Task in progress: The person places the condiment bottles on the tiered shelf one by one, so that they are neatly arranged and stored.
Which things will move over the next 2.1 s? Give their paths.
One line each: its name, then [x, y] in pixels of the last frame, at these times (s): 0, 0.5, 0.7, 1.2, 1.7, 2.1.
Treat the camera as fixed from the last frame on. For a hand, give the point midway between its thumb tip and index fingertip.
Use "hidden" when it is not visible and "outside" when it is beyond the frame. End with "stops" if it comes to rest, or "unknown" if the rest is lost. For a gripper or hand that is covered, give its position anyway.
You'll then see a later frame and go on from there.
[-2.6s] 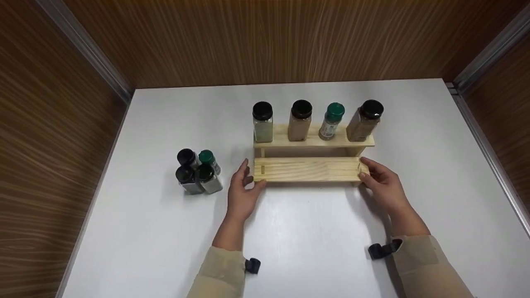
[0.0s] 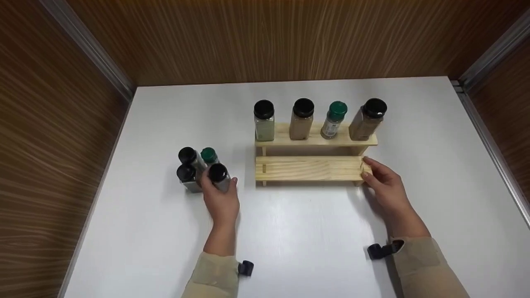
black-capped bottle of white seasoning: [220, 178] [223, 179] [223, 177] [236, 166] [249, 160] [260, 159]
left hand: [228, 170] [230, 171] [231, 168] [244, 160] [257, 153] [267, 152]

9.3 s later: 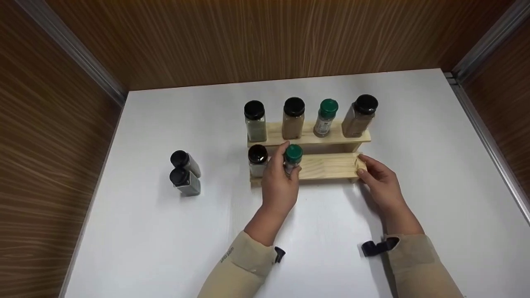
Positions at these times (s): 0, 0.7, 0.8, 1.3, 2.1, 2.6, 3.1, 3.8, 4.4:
left hand: [298, 152] [298, 153] [298, 152] [305, 161] [235, 163] [185, 165] [190, 172] [197, 176] [197, 175]

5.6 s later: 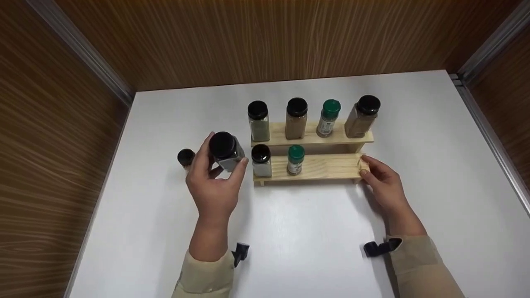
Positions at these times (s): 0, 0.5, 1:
black-capped bottle of dark herbs: [227, 151] [264, 136] [299, 136]
left hand: [234, 144] [270, 129] [307, 128]

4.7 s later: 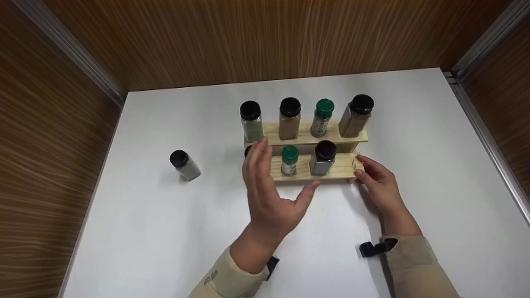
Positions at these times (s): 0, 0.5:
left hand: [300, 162] [208, 144]

